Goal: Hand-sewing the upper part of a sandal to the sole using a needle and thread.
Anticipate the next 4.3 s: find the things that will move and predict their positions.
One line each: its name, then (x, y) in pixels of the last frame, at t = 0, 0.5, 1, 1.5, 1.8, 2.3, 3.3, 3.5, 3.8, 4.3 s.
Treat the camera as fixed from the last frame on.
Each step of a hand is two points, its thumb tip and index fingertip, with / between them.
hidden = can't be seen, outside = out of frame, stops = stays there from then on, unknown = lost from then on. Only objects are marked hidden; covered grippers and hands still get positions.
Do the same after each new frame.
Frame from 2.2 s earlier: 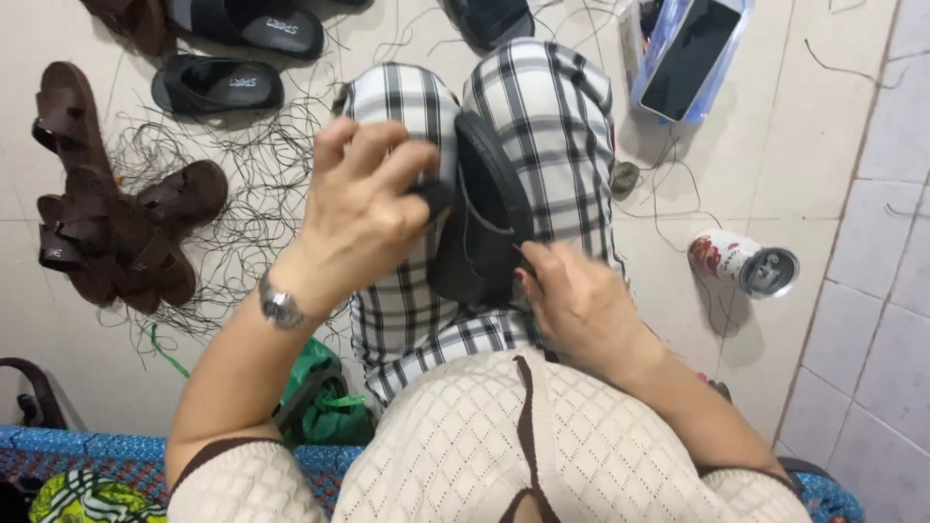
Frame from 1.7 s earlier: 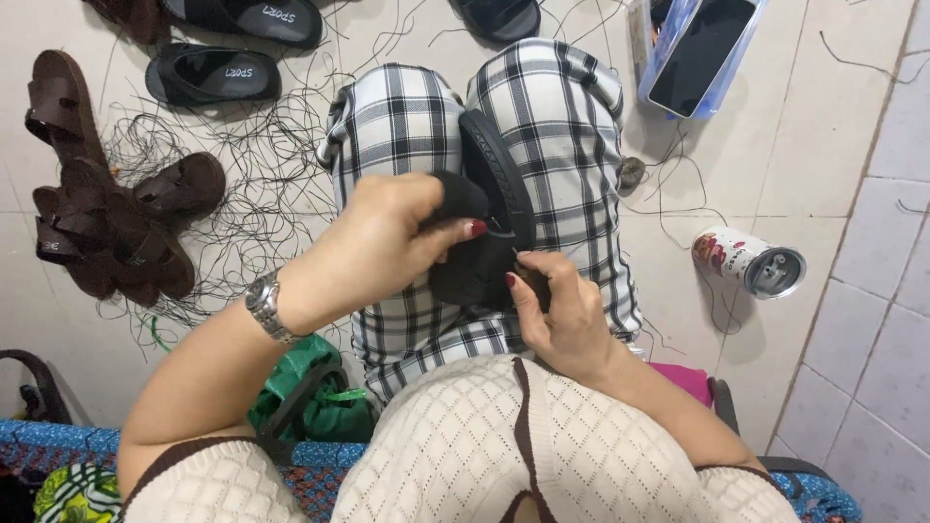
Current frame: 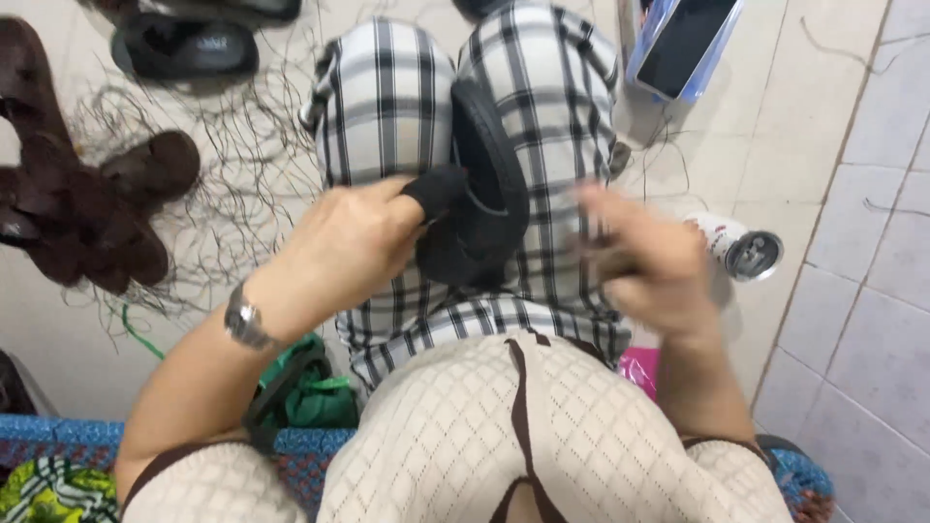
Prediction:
black slide sandal: (480, 192) (483, 196) (483, 196) (483, 196) (478, 210) (480, 216) (484, 217) (490, 202) (483, 206) (485, 207)
wooden-handled sewing awl: (610, 261) (584, 262) (578, 252) (580, 236) (585, 231) (569, 247) (570, 256) (597, 262) (618, 257) (589, 250)
black sewing thread: (549, 221) (537, 233) (457, 185) hidden hidden hidden hidden hidden hidden hidden
left hand: (414, 220)/(426, 208) (428, 241)/(412, 263) (413, 120)/(461, 125) (462, 166)/(445, 97) (489, 176)/(466, 154) (509, 169)/(479, 141) (507, 184)/(471, 149) (512, 174)/(475, 144) (508, 173)/(480, 137) (507, 172)/(469, 138)
right hand: (604, 264)/(609, 241) (546, 255)/(546, 224) (533, 236)/(531, 247) (571, 250)/(531, 218) (578, 245)/(530, 215) (575, 277)/(552, 208) (591, 291)/(551, 230) (642, 320)/(594, 251) (606, 279)/(581, 231) (584, 269)/(545, 211)

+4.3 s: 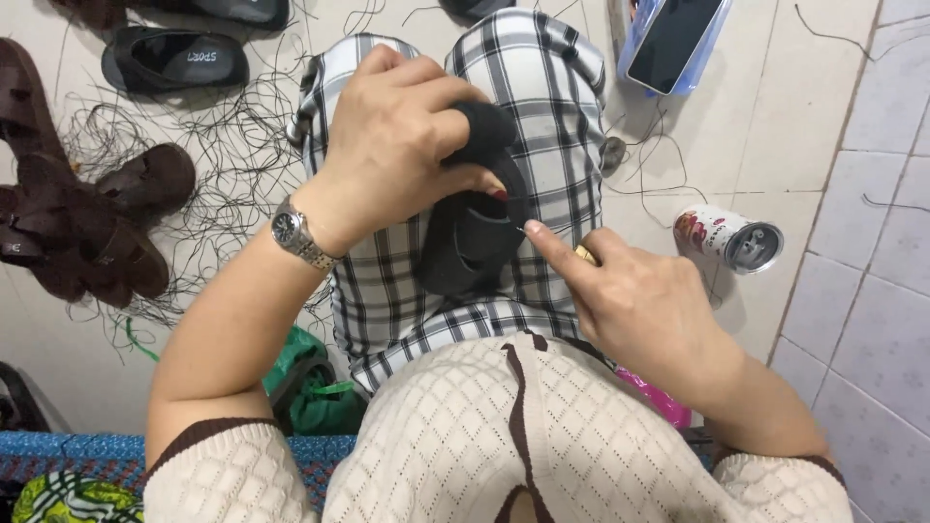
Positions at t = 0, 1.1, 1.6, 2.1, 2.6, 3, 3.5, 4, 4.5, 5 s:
black slide sandal: (474, 215) (479, 165) (483, 188) (472, 189) (472, 189) (472, 189) (472, 189) (472, 189) (540, 188) (686, 219)
wooden-handled sewing awl: (583, 254) (532, 235) (541, 242) (573, 245) (631, 253) (605, 259) (599, 241) (592, 224) (603, 146) (799, 110)
black sewing thread: hidden hidden (493, 208) (527, 224) (554, 223) (546, 227) (606, 200) (529, 227) hidden hidden
left hand: (494, 178)/(452, 147) (433, 248)/(449, 243) (455, 217)/(449, 209) (437, 198)/(451, 173) (401, 200)/(406, 178) (435, 219)/(435, 214) (234, 170)/(199, 145) (450, 234)/(457, 239) (455, 241)/(454, 208) (614, 373)/(604, 224)
right hand: (578, 273)/(536, 217) (522, 238)/(529, 212) (533, 252)/(540, 218) (544, 267)/(550, 233) (568, 303)/(586, 229) (588, 264)/(573, 257) (908, 145)/(896, 190) (546, 223)/(554, 231) (577, 147)/(583, 82) (743, 109)/(745, 59)

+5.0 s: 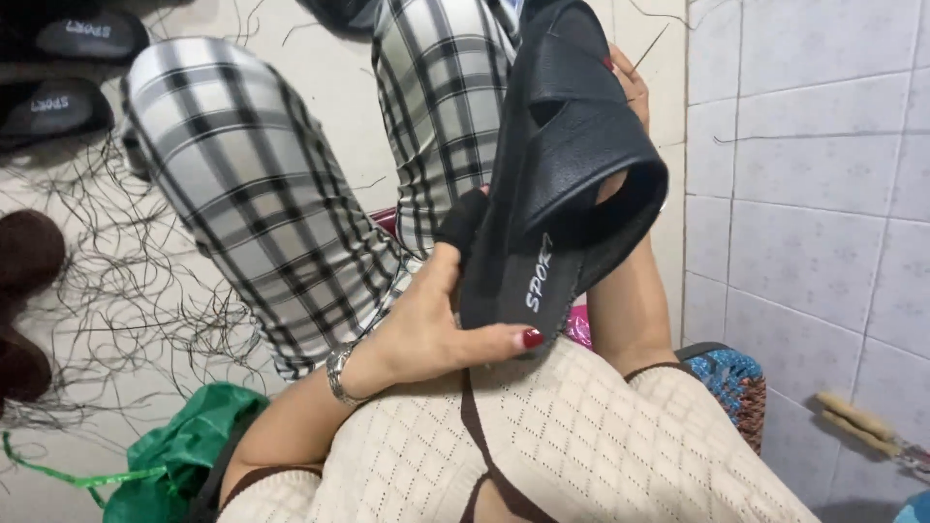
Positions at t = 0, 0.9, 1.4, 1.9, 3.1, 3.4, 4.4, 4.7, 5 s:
black slide sandal: (559, 182) (374, 167) (369, 191) (355, 205) (366, 205) (382, 204) (381, 229) (364, 193) (380, 167)
wooden-handled sewing awl: (639, 61) (402, 105) (406, 128) (484, 187) (474, 174) (476, 196) (430, 212) (438, 207) (451, 198)
left hand: (523, 346)/(489, 202) (145, 371)/(97, 316) (53, 278)/outside (351, 133)/(318, 129) (379, 128)/(340, 122) (389, 126)/(350, 120) (378, 142)/(336, 136) (370, 148)/(285, 133) (335, 188)/(296, 196)
right hand: (594, 69)/(583, 22) (393, 100)/(362, 38) (383, 141)/(363, 85) (488, 202)/(429, 168) (476, 200)/(420, 160) (472, 209)/(418, 160) (432, 239)/(422, 202) (428, 226)/(420, 190) (439, 208)/(430, 174)

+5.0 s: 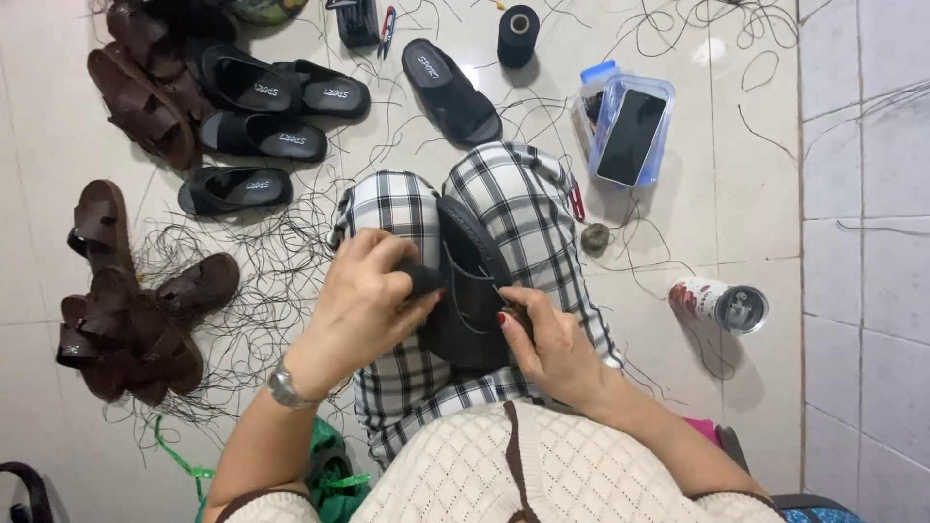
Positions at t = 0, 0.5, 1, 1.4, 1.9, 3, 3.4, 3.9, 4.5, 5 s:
black slide sandal: (468, 283) (467, 287) (460, 287) (454, 297) (455, 296) (455, 296) (455, 296) (455, 296) (443, 285) (443, 282)
wooden-handled sewing awl: (516, 311) (516, 327) (624, 346) (552, 295) (629, 272) (542, 305) (544, 311) (546, 317) (488, 290) (558, 294)
black sewing thread: (462, 298) (479, 290) (534, 306) (511, 282) (380, 250) (449, 293) (633, 291) (493, 310) (410, 315) (356, 318)
left hand: (435, 294)/(409, 296) (448, 294)/(449, 284) (449, 293)/(453, 282) (436, 279)/(433, 281) (300, 237)/(303, 251) (393, 293)/(391, 275) (375, 303)/(369, 301) (412, 338)/(391, 362) (443, 353)/(431, 371) (280, 328)/(270, 347)
right hand: (506, 318)/(503, 291) (504, 328)/(503, 302) (611, 363)/(583, 318) (538, 283)/(533, 278) (597, 250)/(592, 253) (510, 286)/(506, 274) (781, 263)/(775, 247) (516, 311)/(511, 307) (478, 266)/(467, 210) (544, 299)/(523, 255)

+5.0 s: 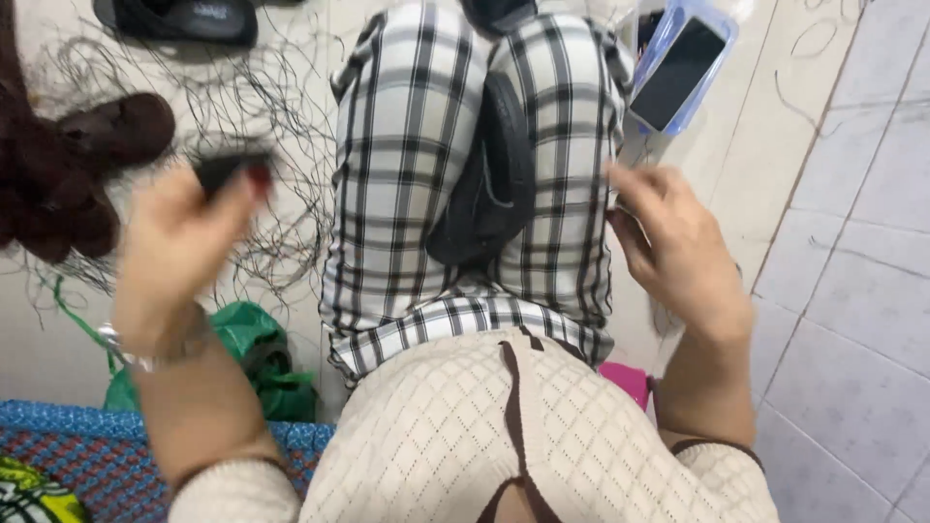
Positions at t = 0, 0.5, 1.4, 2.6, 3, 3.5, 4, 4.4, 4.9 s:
black slide sandal: (487, 174) (481, 181) (487, 188) (526, 147) (512, 148) stops
wooden-handled sewing awl: (625, 218) (578, 222) (562, 230) (561, 235) (644, 270) (617, 251) (598, 237) (582, 226) (556, 174)
black sewing thread: (363, 196) hidden hidden (526, 204) (579, 218) (572, 219) (645, 178) (532, 218) (519, 239)
left hand: (265, 186)/(250, 207) (485, 171)/(466, 136) (525, 156)/(503, 117) (495, 199)/(488, 193) (479, 179)/(496, 165) (475, 204)/(484, 191) (226, 93)/(211, 82) (467, 253)/(436, 266) (492, 258)/(476, 205)
right hand: (602, 220)/(599, 161) (570, 239)/(531, 198) (571, 245)/(539, 199) (541, 234)/(561, 211) (613, 284)/(616, 234) (611, 252)/(610, 247) (810, 196)/(802, 178) (545, 219)/(547, 224) (530, 164)/(561, 79)

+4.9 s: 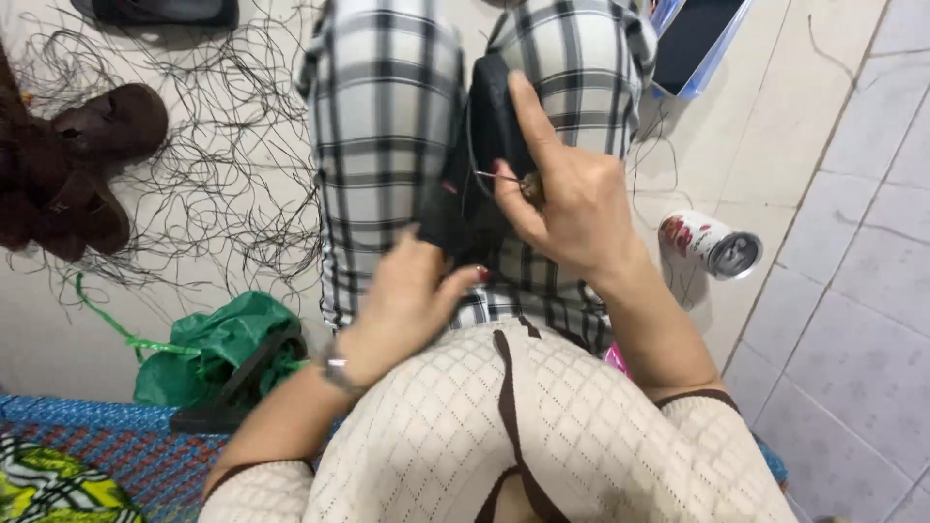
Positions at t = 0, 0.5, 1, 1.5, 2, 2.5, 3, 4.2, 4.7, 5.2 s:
black slide sandal: (480, 160) (470, 171) (470, 171) (468, 194) (469, 196) (462, 193) (473, 146) (472, 151) (466, 142) (466, 142)
wooden-handled sewing awl: (527, 185) (531, 310) (562, 227) (555, 231) (555, 225) (526, 224) (517, 227) (522, 231) (573, 241) (585, 220)
black sewing thread: (493, 252) (480, 275) (377, 203) hidden hidden hidden (459, 204) (479, 216) (515, 224) (508, 223)
left hand: (470, 269)/(451, 214) (452, 296)/(462, 259) (116, 134)/(84, 138) (476, 153)/(462, 136) (494, 149)/(469, 131) (488, 157)/(463, 129) (420, 259)/(438, 246) (450, 226)/(426, 232) (470, 231)/(464, 156) (480, 221)/(448, 154)
right hand: (502, 172)/(525, 86) (512, 314)/(496, 294) (565, 241)/(502, 207) (559, 242)/(504, 195) (554, 247)/(511, 194) (525, 231)/(498, 197) (522, 234)/(516, 206) (521, 237)/(523, 209) (533, 255)/(532, 236) (555, 240)/(551, 236)

